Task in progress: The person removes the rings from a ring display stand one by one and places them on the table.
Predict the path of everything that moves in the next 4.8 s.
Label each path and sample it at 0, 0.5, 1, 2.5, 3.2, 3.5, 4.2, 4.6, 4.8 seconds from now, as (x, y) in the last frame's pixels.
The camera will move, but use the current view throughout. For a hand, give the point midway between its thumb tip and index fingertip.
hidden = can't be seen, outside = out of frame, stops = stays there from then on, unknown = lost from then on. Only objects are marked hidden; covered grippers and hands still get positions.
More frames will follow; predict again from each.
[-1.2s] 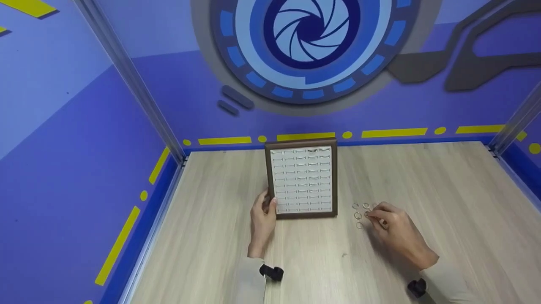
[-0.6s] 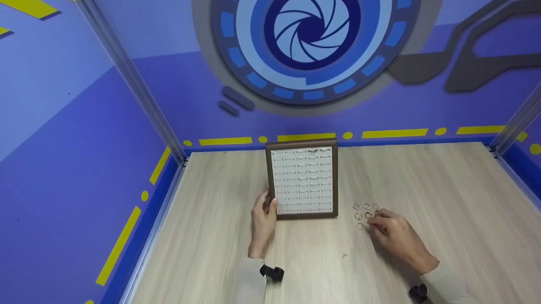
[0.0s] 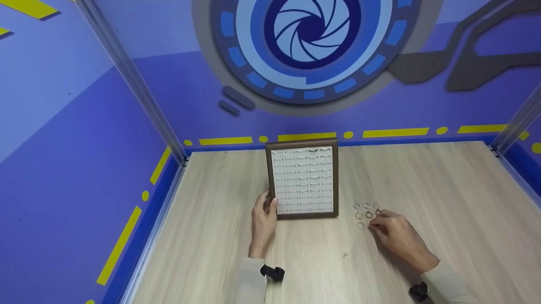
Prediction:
right hand: (372, 229) (372, 228) (359, 201) (321, 158) (316, 155) (318, 155) (318, 156) (320, 160) (322, 161)

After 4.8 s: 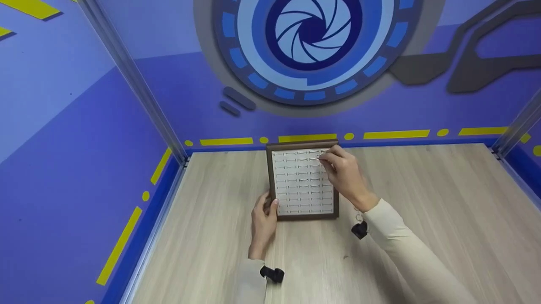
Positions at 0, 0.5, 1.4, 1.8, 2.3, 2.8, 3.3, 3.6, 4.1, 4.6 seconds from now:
small silver ring: (319, 158) (326, 168) (349, 180) (356, 188) (367, 197) (373, 206) (380, 214) (381, 219) (380, 225) (379, 226)
right hand: (323, 163) (331, 174) (352, 189) (361, 197) (371, 206) (379, 214) (386, 223) (385, 226) (385, 231) (385, 231)

